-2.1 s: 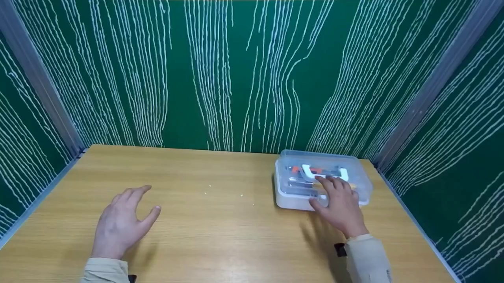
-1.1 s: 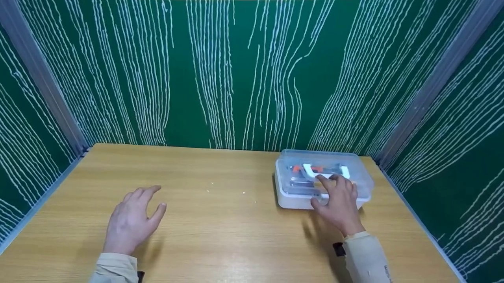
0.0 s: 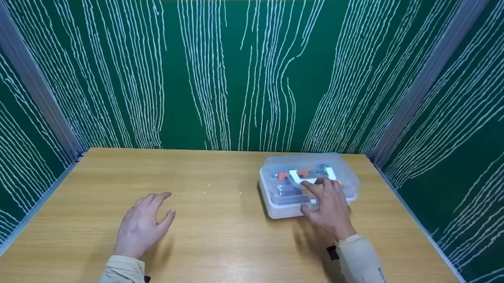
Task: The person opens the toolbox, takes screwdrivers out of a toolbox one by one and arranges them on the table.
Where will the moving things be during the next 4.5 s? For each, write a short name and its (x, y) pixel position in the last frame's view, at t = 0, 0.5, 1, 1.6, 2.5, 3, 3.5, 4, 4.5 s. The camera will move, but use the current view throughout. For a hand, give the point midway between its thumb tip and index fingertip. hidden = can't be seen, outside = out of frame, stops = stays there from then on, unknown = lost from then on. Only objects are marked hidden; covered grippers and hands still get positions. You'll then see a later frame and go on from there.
clear-lidded white plastic toolbox: (309, 186) (301, 189) (289, 193) (272, 203) (259, 215) (255, 218) stops
left hand: (183, 200) (194, 204) (202, 206) (215, 210) (230, 217) (236, 221) (236, 221) (237, 231) (242, 237)
right hand: (312, 192) (307, 195) (301, 200) (293, 211) (284, 225) (276, 236) (264, 240) (273, 239) (285, 232)

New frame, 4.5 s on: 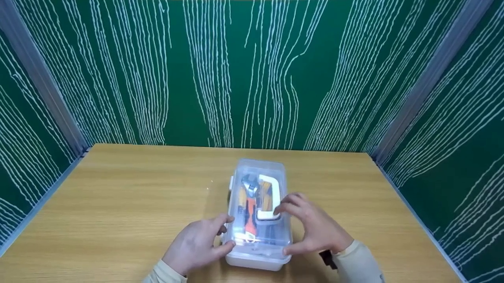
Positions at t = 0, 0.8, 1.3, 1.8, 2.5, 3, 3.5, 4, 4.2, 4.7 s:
left hand: (244, 232) (245, 231) (247, 227) (249, 221) stops
right hand: (286, 228) (296, 208) (293, 209) (291, 210) (290, 210) (291, 209) (296, 209) stops

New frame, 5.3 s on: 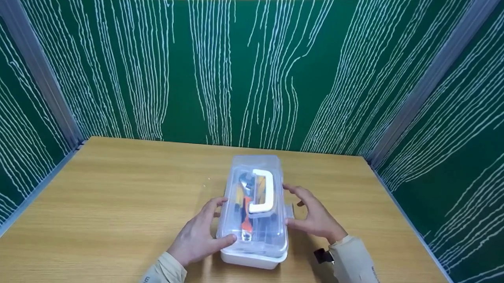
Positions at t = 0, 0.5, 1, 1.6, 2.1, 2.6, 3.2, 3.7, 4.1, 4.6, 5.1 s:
left hand: (244, 215) (250, 217) (246, 218) (243, 219) (249, 216) (249, 214) (247, 208) (255, 216) (258, 213) (238, 203) (225, 200)
right hand: (292, 200) (290, 199) (293, 206) (288, 207) (278, 210) (278, 206) (279, 203) (278, 210) (277, 212) (297, 194) (289, 204)

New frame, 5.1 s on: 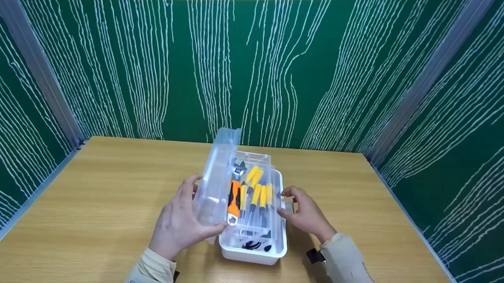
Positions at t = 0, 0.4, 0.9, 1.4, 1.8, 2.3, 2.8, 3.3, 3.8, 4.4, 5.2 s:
left hand: (226, 197) (209, 194) (195, 191) (181, 190) (182, 193) (188, 185) (202, 196) (202, 205) stops
right hand: (290, 200) (286, 207) (286, 207) (291, 205) (292, 203) (295, 197) (290, 196) (274, 201) (273, 201) (268, 195) (261, 195)

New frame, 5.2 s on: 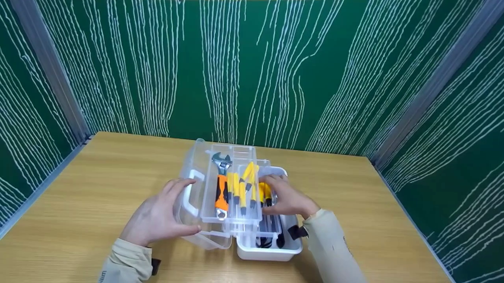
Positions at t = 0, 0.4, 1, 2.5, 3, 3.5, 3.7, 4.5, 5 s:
yellow-handled screwdriver: (262, 204) (262, 204) (262, 204) (262, 200) (263, 199) (266, 197) (267, 197) (274, 199) (281, 202)
right hand: (267, 195) (265, 193) (264, 194) (267, 201) (268, 197) (275, 192) (276, 194) (284, 199) (286, 200)

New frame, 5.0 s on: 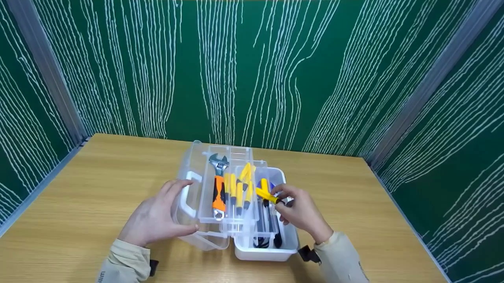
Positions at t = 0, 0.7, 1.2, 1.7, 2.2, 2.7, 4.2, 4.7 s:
yellow-handled screwdriver: (278, 201) (282, 203) (308, 194) (314, 199) (316, 208) (315, 213) (315, 216) (315, 220)
right hand: (282, 200) (288, 205) (314, 195) (320, 199) (321, 208) (320, 214) (320, 212) (312, 194)

